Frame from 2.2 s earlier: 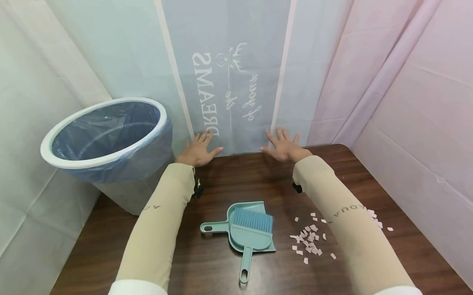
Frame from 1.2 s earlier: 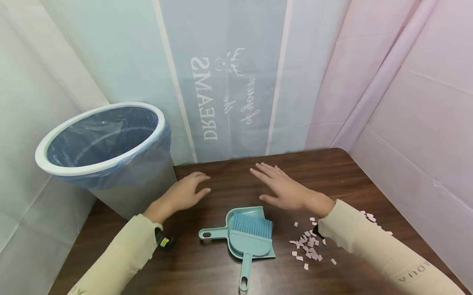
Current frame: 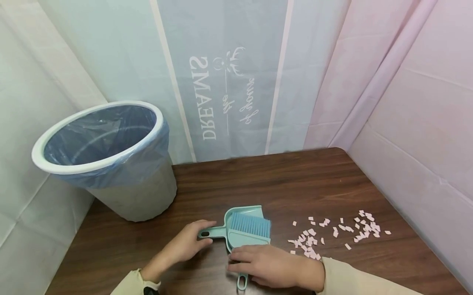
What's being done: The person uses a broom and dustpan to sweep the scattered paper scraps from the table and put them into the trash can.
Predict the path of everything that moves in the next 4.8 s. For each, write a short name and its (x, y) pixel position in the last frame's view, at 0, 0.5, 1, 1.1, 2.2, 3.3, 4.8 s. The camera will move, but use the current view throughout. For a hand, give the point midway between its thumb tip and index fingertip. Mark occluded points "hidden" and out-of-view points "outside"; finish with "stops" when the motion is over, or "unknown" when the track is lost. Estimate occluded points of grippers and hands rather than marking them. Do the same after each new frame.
teal hand brush: (248, 236) (249, 237) (249, 235) (249, 235) (249, 208) (293, 237) (295, 205)
right hand: (240, 276) (241, 276) (245, 271) (244, 269) (252, 204) (300, 220) (304, 196)

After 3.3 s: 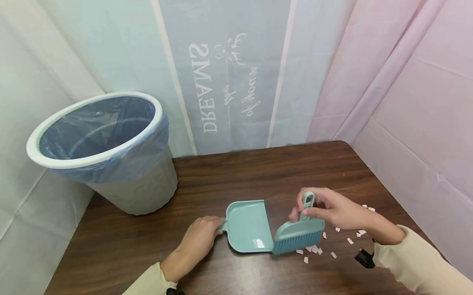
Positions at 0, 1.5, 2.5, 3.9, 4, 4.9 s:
teal hand brush: (299, 232) (300, 200) (308, 200) (297, 202) (301, 200) (302, 197)
right hand: (307, 216) (311, 191) (316, 195) (308, 186) (311, 183) (311, 181)

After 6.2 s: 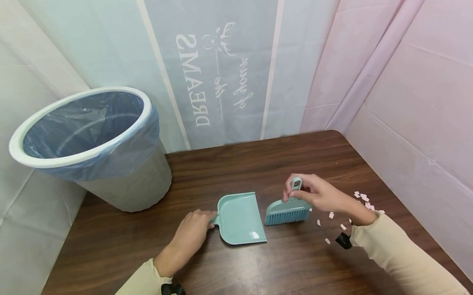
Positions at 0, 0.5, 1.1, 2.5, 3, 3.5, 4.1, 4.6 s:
teal hand brush: (288, 209) (281, 196) (295, 199) (263, 213) (259, 204) (273, 204) (266, 203) (279, 203)
pile of pink paper scraps: (276, 220) (276, 216) (276, 216) (255, 220) (246, 222) stops
right hand: (294, 196) (292, 191) (299, 185) (259, 195) (267, 185) (278, 185) (277, 183) (286, 184)

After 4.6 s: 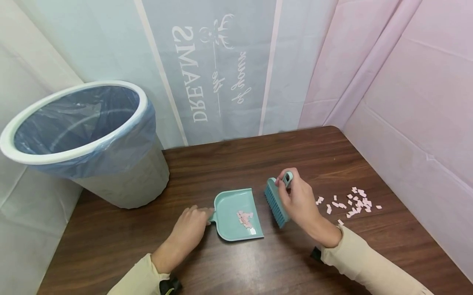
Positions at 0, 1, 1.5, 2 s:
teal plastic dustpan: (236, 215) (234, 214) (227, 206) (213, 189)
teal hand brush: (278, 200) (298, 200) stops
pile of pink paper scraps: (245, 219) (243, 217) (237, 210) (226, 194)
left hand: (213, 219) (212, 218) (203, 211) (185, 192)
right hand: (285, 180) (310, 178) stops

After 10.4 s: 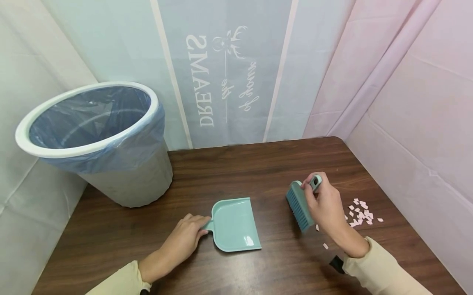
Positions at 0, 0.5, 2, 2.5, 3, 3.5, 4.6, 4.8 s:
teal hand brush: (301, 205) (326, 198) (315, 211) (300, 212) (287, 212) (291, 196) (283, 194) (282, 200)
small group of pink paper scraps: hidden (315, 215) (307, 214) (293, 215) (279, 218) stops
right hand: (313, 183) (342, 177) (324, 195) (309, 195) (297, 193) (301, 183) (289, 194) (290, 200)

